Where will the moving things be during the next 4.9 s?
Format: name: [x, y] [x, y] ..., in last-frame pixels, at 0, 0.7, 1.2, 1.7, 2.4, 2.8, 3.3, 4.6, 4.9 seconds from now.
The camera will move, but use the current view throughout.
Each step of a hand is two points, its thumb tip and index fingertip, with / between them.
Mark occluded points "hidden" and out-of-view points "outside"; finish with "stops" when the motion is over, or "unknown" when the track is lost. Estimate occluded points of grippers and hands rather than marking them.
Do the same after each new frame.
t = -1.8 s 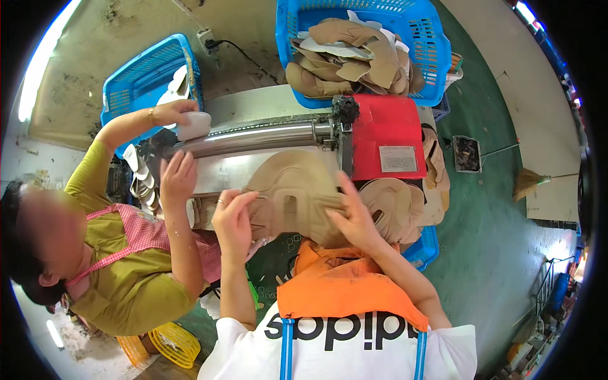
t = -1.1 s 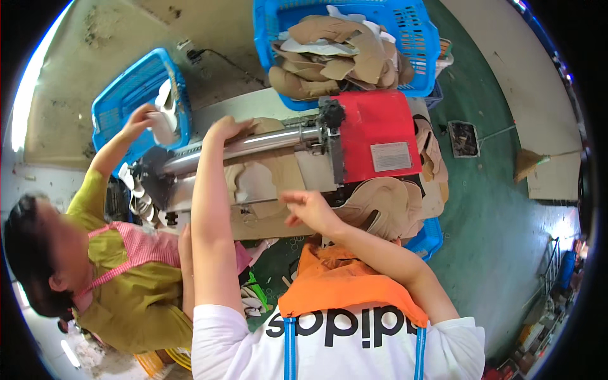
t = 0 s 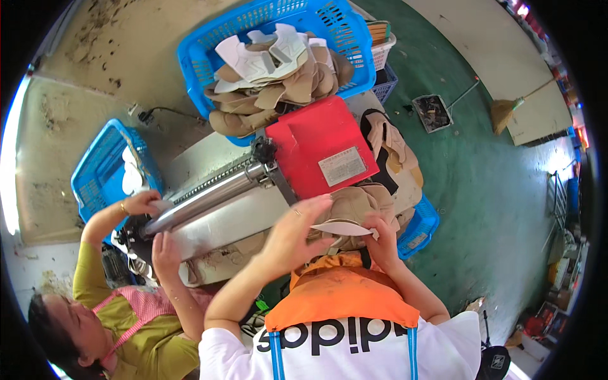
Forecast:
tan shoe upper with white lining: [342, 226] [234, 246] [229, 211] [181, 129] [257, 74] stops
tan shoe upper with white lining: [353, 203] [353, 203] [353, 203] [341, 218] [338, 222] [338, 216] [341, 242] [230, 221] [226, 167]
left hand: [322, 225]/[322, 203] [206, 255]/[203, 238] [189, 188]/[173, 183] [152, 107]/[151, 99] [226, 82]/[230, 73] [256, 186]/[258, 174] [319, 244]/[313, 223] [196, 220]/[192, 216] [206, 176]/[195, 177]
right hand: [365, 230]/[369, 225] [263, 251]/[249, 236] [271, 247]/[263, 238] [365, 207]/[371, 192] [357, 210]/[365, 195] [356, 217]/[369, 203] [381, 235]/[378, 229] [249, 221]/[244, 212] [268, 247]/[265, 246]

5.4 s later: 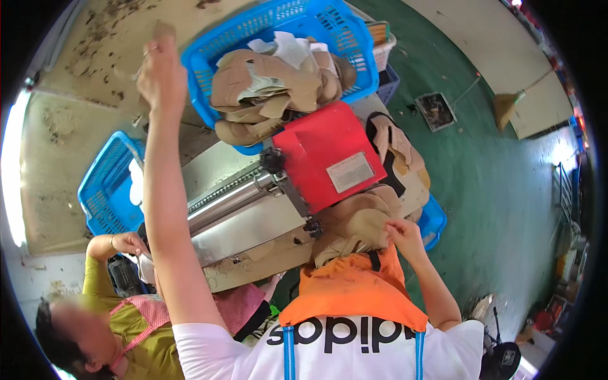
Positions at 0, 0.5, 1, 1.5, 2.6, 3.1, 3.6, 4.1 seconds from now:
tan shoe upper with white lining: [160, 46] [257, 88] stops
tan shoe upper with white lining: [351, 226] [354, 217] [363, 244] [247, 253] [158, 93] [258, 24] [260, 54] [252, 62]
left hand: [175, 54]/[169, 48] [244, 114]/[238, 99] [345, 252]/[344, 233] [223, 266]/[217, 252] [147, 104]/[140, 104] [224, 32]/[219, 14] [245, 48]/[247, 44] [289, 30]/[268, 24]
right hand: [388, 226]/[385, 222] [374, 223]/[383, 206] [392, 238]/[394, 235] [282, 243]/[269, 234] [377, 221]/[383, 202] [372, 221]/[384, 196] [367, 219]/[374, 198] [368, 216]/[374, 200]

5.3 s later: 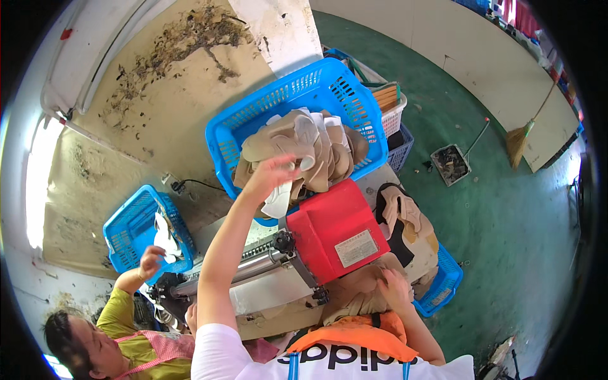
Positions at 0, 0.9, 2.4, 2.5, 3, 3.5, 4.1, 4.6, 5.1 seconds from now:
tan shoe upper with white lining: [355, 291] [355, 290] [256, 312] [253, 312] [256, 252] [177, 148] [270, 160] stops
tan shoe upper with white lining: hidden hidden [357, 297] [357, 297] [357, 297] [357, 297] [362, 291] [353, 310] [373, 290]
left hand: [284, 168]/[284, 150] [256, 154]/[252, 145] [234, 313]/[235, 305] [229, 309]/[230, 300] [232, 245]/[219, 244] [175, 156]/[170, 153] [250, 215]/[247, 204] [337, 319]/[339, 314] [359, 298]/[354, 281]
right hand: [380, 282]/[384, 274] [378, 279]/[383, 273] [281, 311]/[271, 300] [273, 308]/[265, 296] [286, 303]/[281, 300] [384, 294]/[383, 288] [387, 281]/[392, 268] [380, 298]/[377, 293] [407, 271]/[407, 259]

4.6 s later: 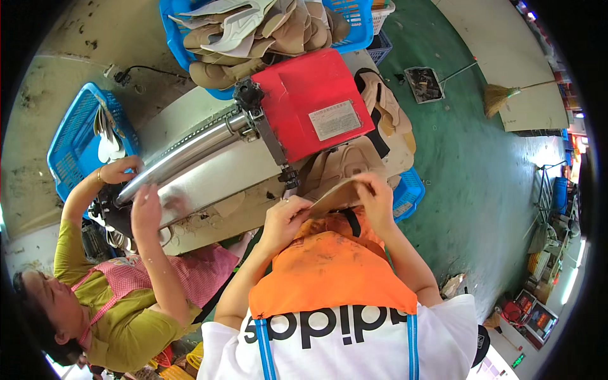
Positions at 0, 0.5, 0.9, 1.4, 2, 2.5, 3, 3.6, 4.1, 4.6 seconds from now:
tan shoe upper with white lining: [334, 195] [353, 176] [360, 175] [249, 192] [211, 208] [217, 193] [199, 121] outside [232, 20] [232, 20]
left hand: [307, 212]/[309, 205] [331, 188]/[327, 165] [341, 209]/[342, 202] [216, 233]/[213, 209] [171, 221]/[169, 198] [174, 206]/[171, 187] [162, 121]/[160, 117] unknown
right hand: [357, 189]/[354, 182] [384, 165]/[385, 151] [379, 167]/[388, 152] [302, 195]/[292, 169] [235, 196]/[224, 181] [243, 188]/[232, 171] [288, 209]/[280, 207] [367, 190]/[359, 187] [374, 172]/[387, 163] [374, 183]/[383, 180]

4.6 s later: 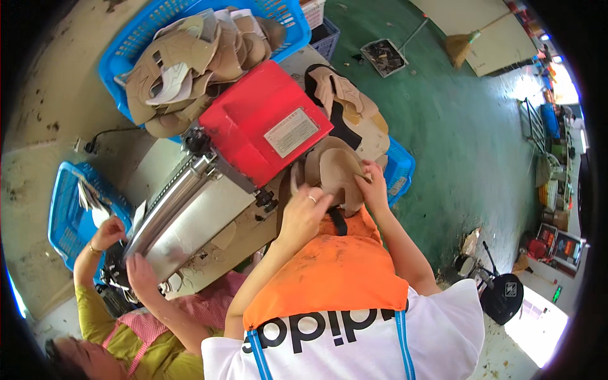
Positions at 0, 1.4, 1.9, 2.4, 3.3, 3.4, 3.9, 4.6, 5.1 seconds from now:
tan shoe upper with white lining: [333, 173] [176, 164] [44, 75] [167, 59] stops
tan shoe upper with white lining: hidden [322, 176] [322, 176] [324, 175] [223, 242] [213, 239] [201, 229] [146, 159] [65, 34]
left hand: [320, 209]/[323, 196] [156, 177]/[152, 175] unknown
right hand: [355, 178]/[364, 172] [262, 241]/[258, 241] [360, 170]/[356, 168] [352, 172]/[358, 158] [242, 240]/[224, 227] [222, 236]/[210, 224] [209, 223]/[201, 208] [272, 249]/[267, 243] [364, 191]/[362, 187]

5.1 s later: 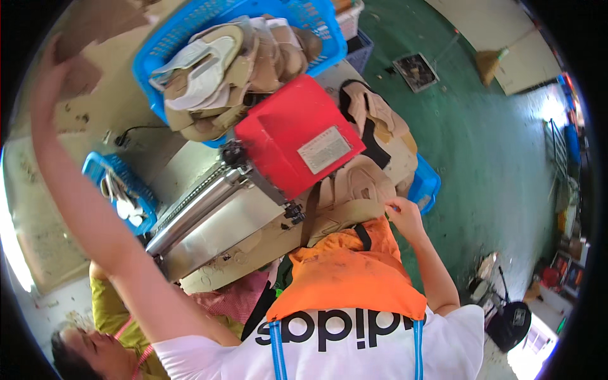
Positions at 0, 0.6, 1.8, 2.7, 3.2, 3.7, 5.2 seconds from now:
tan shoe upper with white lining: [90, 33] [200, 72] [200, 72] [200, 72] [200, 72] [200, 72] hidden
tan shoe upper with white lining: [351, 195] [355, 195] [316, 245] [225, 249] [204, 195] [62, 95] [181, 104]
tan shoe upper with white lining: hidden hidden hidden [343, 198] [343, 198] [343, 198] [272, 256]
left hand: [78, 46]/[76, 28] [276, 82]/[267, 45] [291, 262]/[281, 241] [195, 243]/[195, 233] [184, 182]/[177, 184] [59, 98]/[44, 94] [256, 293]/[251, 278]
right hand: [386, 208]/[385, 203] [368, 221]/[373, 214] [364, 232]/[358, 212] [233, 235]/[228, 222] [275, 270]/[269, 266] [310, 239]/[302, 224] [300, 263]/[292, 252]

